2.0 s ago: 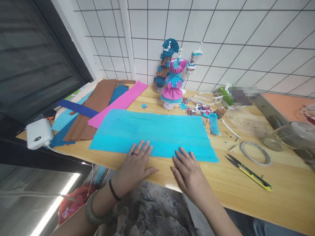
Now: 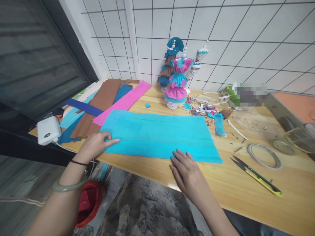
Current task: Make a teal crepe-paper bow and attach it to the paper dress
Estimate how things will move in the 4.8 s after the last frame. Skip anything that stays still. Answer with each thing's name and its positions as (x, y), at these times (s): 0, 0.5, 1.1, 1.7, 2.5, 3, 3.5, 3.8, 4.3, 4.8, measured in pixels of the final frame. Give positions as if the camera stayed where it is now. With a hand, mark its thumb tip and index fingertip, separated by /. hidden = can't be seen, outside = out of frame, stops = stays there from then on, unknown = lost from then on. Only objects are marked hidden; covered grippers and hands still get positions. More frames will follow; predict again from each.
left hand: (119, 140)/(109, 143) (120, 145)/(118, 139) (104, 140)/(101, 138) (151, 163)/(155, 153) (149, 173)/(157, 158) (148, 154)/(156, 149) (150, 143)/(149, 147) (150, 141)/(146, 146) (150, 146)/(152, 145) (145, 147)/(152, 141)
right hand: (173, 167)/(170, 159) (173, 167)/(170, 159) (173, 168)/(170, 159) (184, 166)/(179, 159) (217, 179)/(206, 164) (218, 154)/(213, 154) (218, 144)/(214, 145) (215, 146)/(214, 144) (223, 146)/(217, 148) (226, 148)/(224, 146)

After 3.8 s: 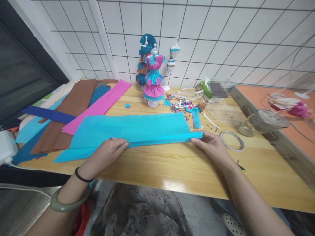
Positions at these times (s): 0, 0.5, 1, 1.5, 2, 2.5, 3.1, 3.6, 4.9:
large teal crepe-paper sheet: (134, 132) (134, 132) (134, 132) (133, 142) (131, 144) (132, 143) (135, 141) (144, 136) (144, 133)
left hand: (129, 145)/(127, 150) (129, 150)/(133, 148) (124, 151)/(132, 144) (126, 166)/(138, 160) (160, 167)/(163, 161) (159, 170)/(163, 161) (160, 179)/(160, 157) (133, 151)/(131, 137) (132, 150)/(131, 137)
right hand: (192, 140)/(191, 138) (198, 138)/(193, 141) (200, 140)/(199, 138) (204, 140)/(197, 143) (181, 152)/(172, 146) (177, 154)/(169, 145) (174, 154)/(169, 140) (180, 148)/(178, 135) (135, 120)/(137, 119)

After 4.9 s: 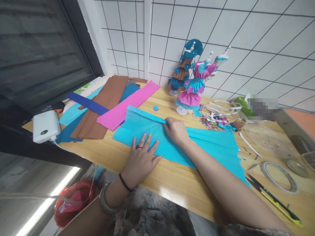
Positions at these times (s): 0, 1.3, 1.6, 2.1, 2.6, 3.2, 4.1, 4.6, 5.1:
left hand: (161, 156)/(160, 142) (134, 145)/(125, 133) (154, 153)/(151, 137) (153, 153)/(154, 140) (153, 154)/(155, 140) (154, 153)/(154, 141) (175, 163)/(176, 161) (176, 162)/(174, 162) (177, 168)/(172, 167)
right hand: (164, 124)/(165, 124) (161, 143)/(157, 132) (161, 143)/(157, 132) (163, 177)/(161, 153) (207, 186)/(206, 167) (199, 171)/(194, 163) (199, 169)/(197, 166) (200, 171)/(198, 169) (203, 177)/(199, 175)

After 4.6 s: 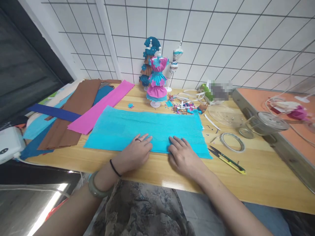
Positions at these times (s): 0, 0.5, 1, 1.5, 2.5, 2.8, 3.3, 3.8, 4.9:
large teal crepe-paper sheet: (149, 132) (149, 133) (149, 133) (149, 134) (149, 134) (151, 134) (151, 135) (151, 133) (151, 140)
left hand: (149, 151)/(149, 151) (150, 155)/(147, 156) (150, 164)/(153, 152) (155, 172)/(158, 152) (164, 175)/(166, 155) (145, 160)/(144, 144) (104, 152)/(94, 139) (107, 149)/(98, 136) (106, 156)/(109, 159)
right hand: (171, 153)/(170, 152) (173, 158)/(170, 157) (169, 163)/(167, 152) (173, 167)/(167, 152) (180, 175)/(181, 155) (181, 176)/(180, 155) (181, 176)/(181, 156) (185, 168)/(182, 154) (196, 183)/(189, 178)

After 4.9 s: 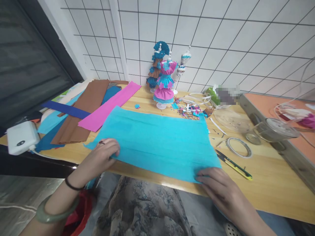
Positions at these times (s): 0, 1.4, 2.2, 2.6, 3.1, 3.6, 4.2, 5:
large teal crepe-paper sheet: (157, 140) (170, 139) (164, 140) (158, 125) (146, 121) (149, 128) stops
yellow and black thread snips: (234, 165) (234, 165) (234, 165) hidden hidden hidden (231, 164) (170, 201)
left hand: (114, 153)/(116, 156) (139, 151)/(138, 138) (139, 149)/(135, 136) (136, 142)/(132, 129) (125, 120)/(119, 112) (124, 122)/(118, 112) (125, 137)/(125, 129) (138, 183)/(144, 180)
right hand: (202, 184)/(195, 180) (172, 149)/(173, 138) (171, 125)/(169, 126) (174, 114)/(172, 117) (162, 106)/(160, 104) (184, 125)/(181, 120) (230, 174)/(225, 162) (168, 190)/(164, 197)

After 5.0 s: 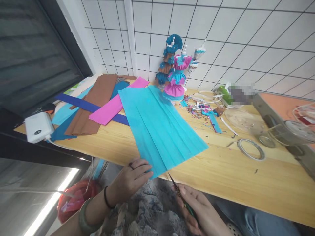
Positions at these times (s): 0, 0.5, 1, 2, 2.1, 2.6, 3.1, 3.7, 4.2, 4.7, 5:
yellow and black thread snips: (182, 197) (174, 192) (170, 186) (172, 192) (175, 192) (173, 180) (169, 180) (165, 174) (165, 174) (164, 172) (167, 179)
left hand: (148, 177)/(154, 175) (145, 176)/(152, 175) (144, 177)/(152, 176) (143, 175)/(150, 173) (143, 173)/(151, 169) (142, 162)/(149, 164) stops
right hand: (179, 186)/(173, 192) (172, 180)/(163, 189) (168, 174)/(160, 184) (170, 181)/(161, 189) (175, 185)/(167, 187) (174, 184)/(171, 171) (166, 183)/(166, 169) (163, 179)/(164, 165) (166, 180)/(164, 166) (165, 178)/(164, 164) (167, 184)/(168, 170)

